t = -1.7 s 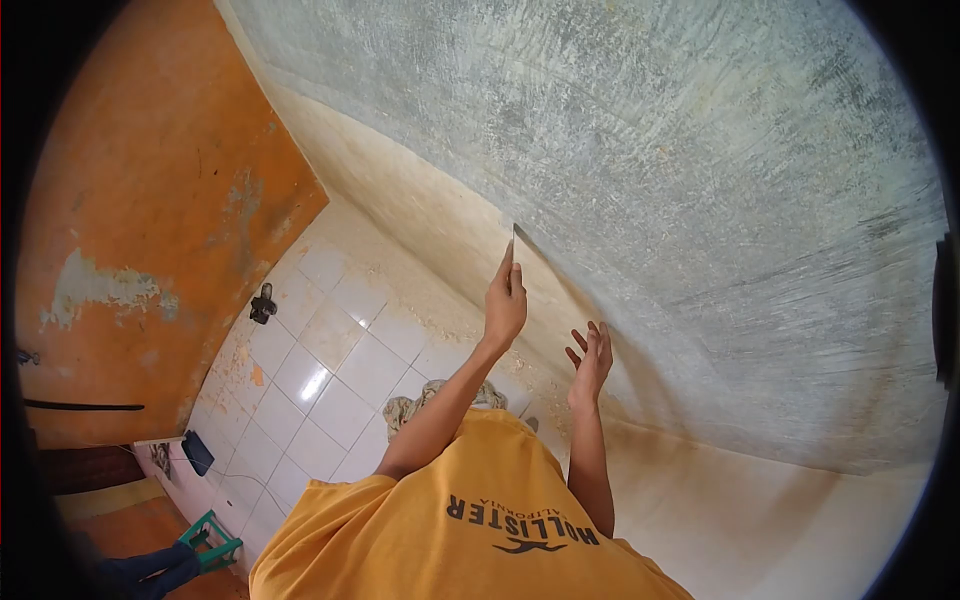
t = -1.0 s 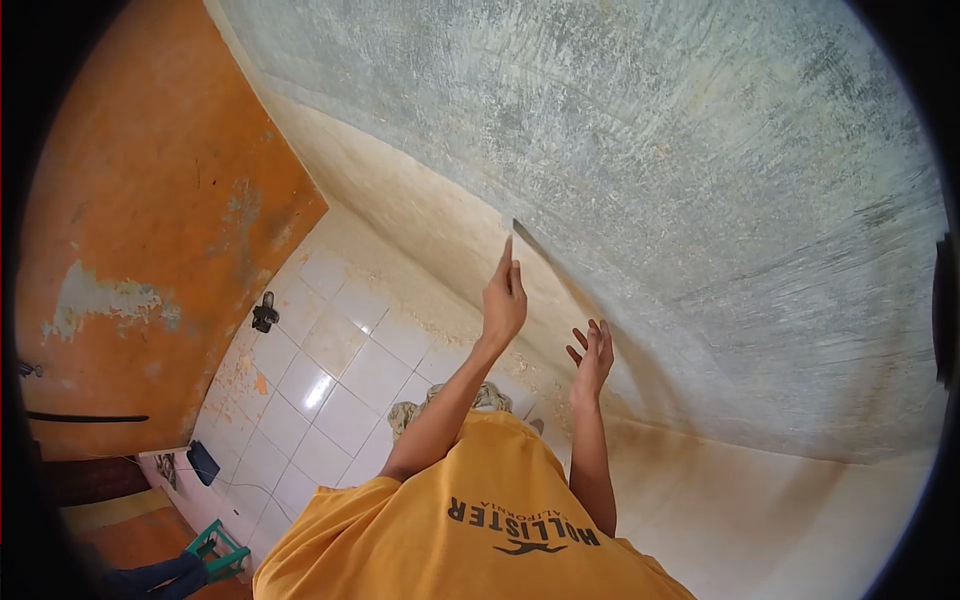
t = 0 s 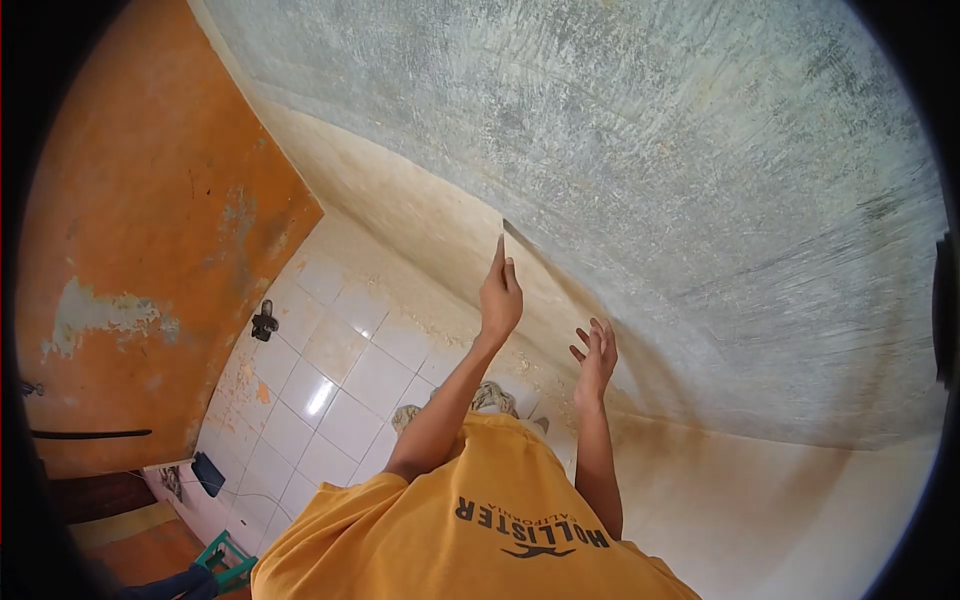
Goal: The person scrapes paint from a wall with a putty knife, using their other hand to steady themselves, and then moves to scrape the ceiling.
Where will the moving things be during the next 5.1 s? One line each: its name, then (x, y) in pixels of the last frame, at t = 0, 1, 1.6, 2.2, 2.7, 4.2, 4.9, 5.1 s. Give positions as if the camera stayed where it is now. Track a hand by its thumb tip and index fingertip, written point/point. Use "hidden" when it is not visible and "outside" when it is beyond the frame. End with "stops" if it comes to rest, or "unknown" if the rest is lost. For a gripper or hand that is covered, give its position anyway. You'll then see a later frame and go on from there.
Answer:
metal putty knife with green handle: (502, 250) (532, 273) (531, 272) (526, 270) (519, 267) (520, 265) (514, 268) (529, 309)
left hand: (510, 261)/(501, 238) (536, 287)/(530, 263) (539, 281)/(532, 263) (536, 275)/(525, 255) (530, 272)/(521, 255) (528, 272)/(520, 255) (517, 274)/(519, 265) (523, 310)/(523, 311)
right hand: (595, 330)/(604, 319) (596, 351)/(602, 340) (613, 346)/(618, 335) (621, 344)/(626, 332) (617, 339)/(621, 327) (613, 337)/(617, 325) (604, 336)/(608, 323) (584, 351)/(583, 339)

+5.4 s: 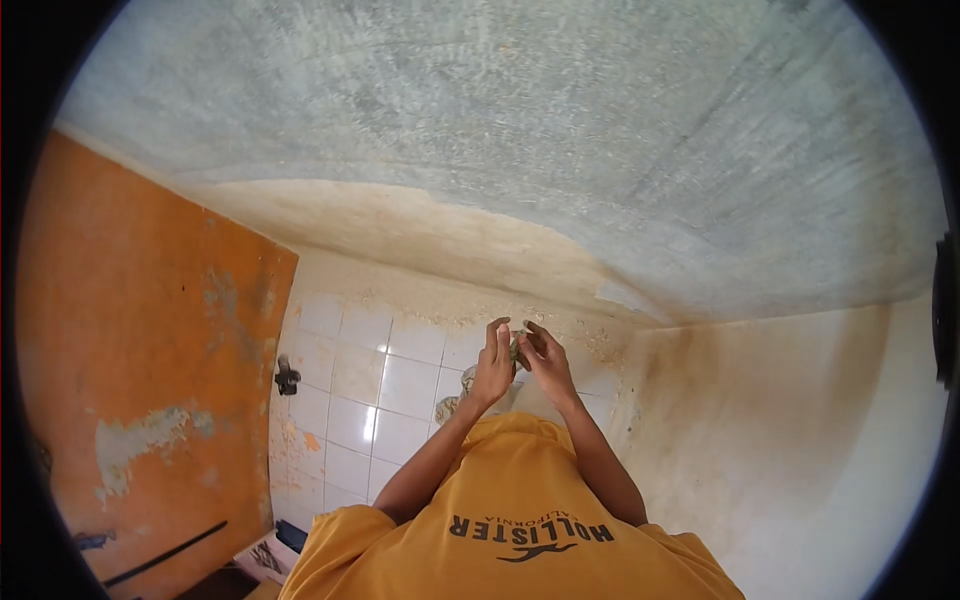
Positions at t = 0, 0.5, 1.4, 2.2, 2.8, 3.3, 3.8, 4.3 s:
metal putty knife with green handle: (519, 343) (515, 344) (403, 233) (371, 211) (369, 210) (372, 209) (361, 206) (375, 210)
left hand: (505, 327)/(509, 324) (482, 332)/(477, 317) (340, 218)/(312, 182) (347, 209)/(330, 166) (348, 212)/(331, 167) unknown
right hand: (521, 338)/(525, 323) (527, 314)/(533, 297) (399, 239)/(408, 224) (368, 209)/(375, 201) (361, 209)/(374, 200) (369, 210)/(378, 200) (357, 205)/(365, 197) (370, 209)/(383, 200)

